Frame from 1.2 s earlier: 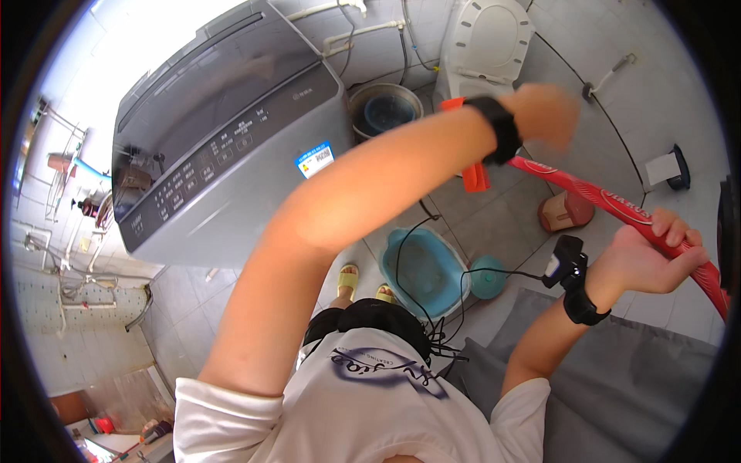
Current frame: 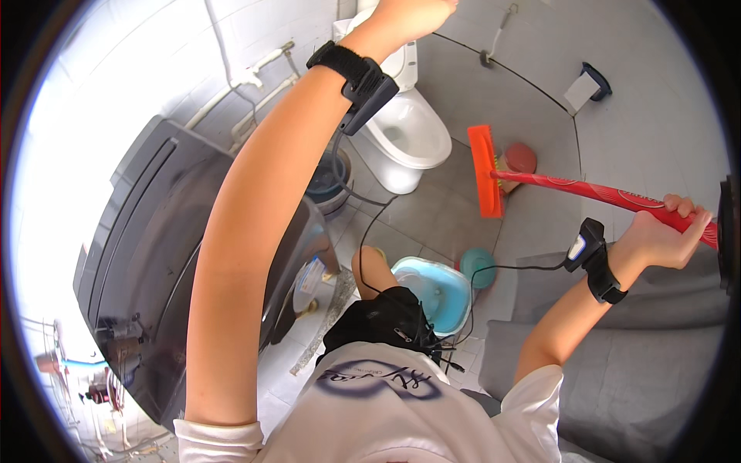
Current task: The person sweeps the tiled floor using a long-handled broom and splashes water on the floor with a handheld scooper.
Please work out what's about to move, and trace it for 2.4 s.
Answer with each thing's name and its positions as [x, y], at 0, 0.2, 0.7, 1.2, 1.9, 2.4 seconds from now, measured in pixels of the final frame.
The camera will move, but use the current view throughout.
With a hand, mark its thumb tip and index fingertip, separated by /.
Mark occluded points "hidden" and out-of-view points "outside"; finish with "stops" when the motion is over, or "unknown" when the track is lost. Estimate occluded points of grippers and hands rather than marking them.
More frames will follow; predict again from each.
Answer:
red long-handled broom with orange head: [579, 189] [580, 182] [538, 74] [523, 11] outside outside
left hand: [452, 7]/[452, 6] [442, 26]/[442, 24] [389, 53]/[390, 52] [431, 56]/[433, 64] [370, 48]/[384, 50] [360, 19]/[369, 21]
right hand: [705, 211]/[695, 203] [686, 195]/[673, 186] [585, 56]/[578, 62] [573, 3]/[565, 2] outside outside

